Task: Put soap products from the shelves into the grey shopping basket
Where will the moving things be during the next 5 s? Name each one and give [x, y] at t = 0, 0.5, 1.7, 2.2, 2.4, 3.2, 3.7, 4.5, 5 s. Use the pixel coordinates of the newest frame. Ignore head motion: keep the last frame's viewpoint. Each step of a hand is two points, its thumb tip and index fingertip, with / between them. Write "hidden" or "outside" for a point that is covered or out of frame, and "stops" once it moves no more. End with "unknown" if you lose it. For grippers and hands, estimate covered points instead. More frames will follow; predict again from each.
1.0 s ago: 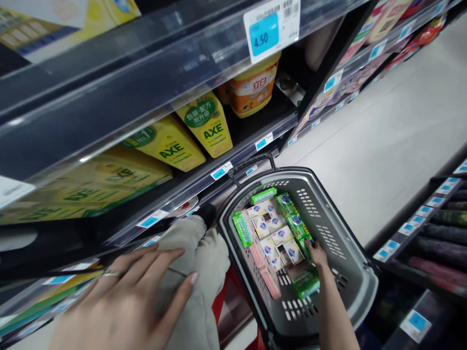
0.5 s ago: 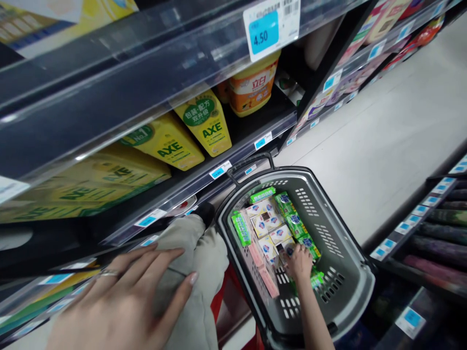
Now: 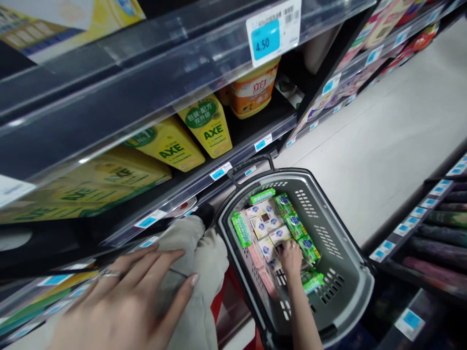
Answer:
white and yellow soap box: [69, 21] [69, 21] hidden [289, 279] [287, 271] [289, 266] [290, 264] [284, 270] [284, 270]
green soap pack with blue logo: [309, 251] [309, 251] [309, 251] [309, 251] [309, 251] [309, 251] [309, 251] [303, 243] [300, 243]
left hand: [183, 280]/[177, 254] [187, 274]/[181, 252] [151, 270]/[165, 256] [179, 268]/[178, 259] [181, 268]/[179, 257] [178, 267]/[176, 253] [180, 266]/[176, 253] [180, 268]/[177, 256] [179, 270]/[177, 257]
right hand: [281, 246]/[286, 242] [283, 238]/[274, 228] unknown

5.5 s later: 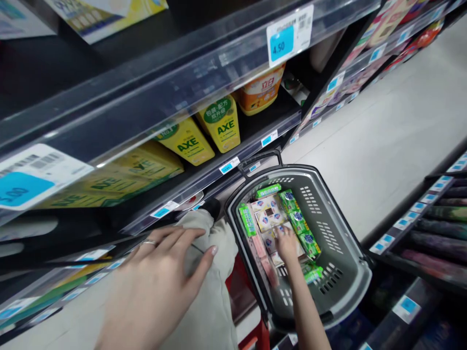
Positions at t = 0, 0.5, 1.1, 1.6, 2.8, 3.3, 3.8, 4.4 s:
green wrapped soap bar: [313, 275] [313, 275] [313, 275] [313, 275] [313, 275] [313, 275] [311, 273] [305, 269]
right hand: [280, 237]/[278, 228] [271, 241]/[267, 231] [286, 250]/[292, 255] [275, 250]/[276, 260] [275, 232]/[270, 226] [294, 242]/[301, 238] [305, 265]/[316, 263] [300, 265]/[316, 269]

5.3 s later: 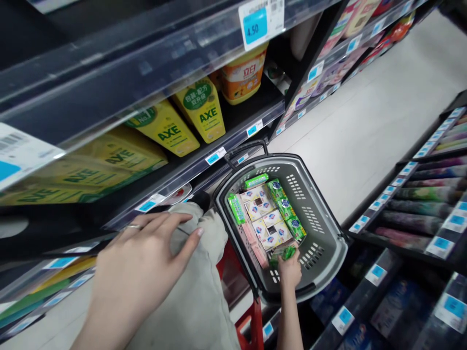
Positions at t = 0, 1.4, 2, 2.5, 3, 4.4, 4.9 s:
green wrapped soap bar: [287, 253] [288, 253] [290, 253] [295, 251] [294, 252] hidden [295, 269]
right hand: [281, 255]/[294, 252] [287, 254]/[292, 258] [284, 252]/[293, 262] [292, 246]/[296, 249] [294, 247]/[302, 253] unknown

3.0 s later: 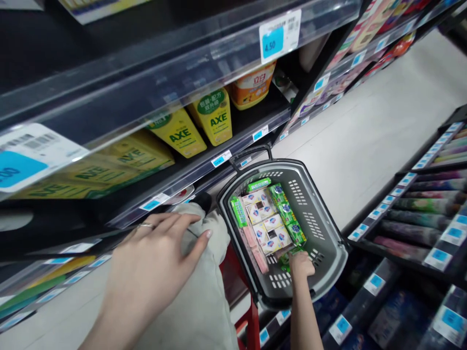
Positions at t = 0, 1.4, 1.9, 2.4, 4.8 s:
white and yellow soap box: [98, 9] [98, 9] [98, 9] [98, 9] outside
green wrapped soap bar: [294, 257] hidden [286, 285] stops
grey shopping basket: [282, 232] [282, 232] [282, 242] [283, 249] hidden

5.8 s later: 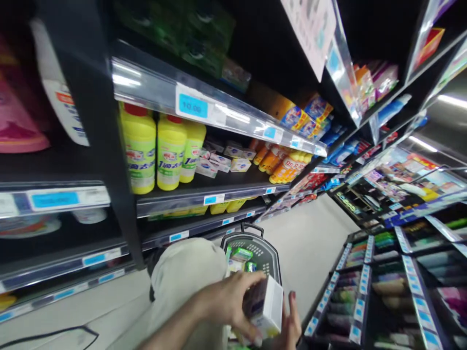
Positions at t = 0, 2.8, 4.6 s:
white and yellow soap box: [241, 165] [241, 165] [291, 243]
left hand: outside/[265, 299] [241, 255]/[238, 244] [239, 254]/[238, 248]
right hand: [251, 330]/[284, 295] [261, 271]/[259, 273] [283, 235]/[276, 227]

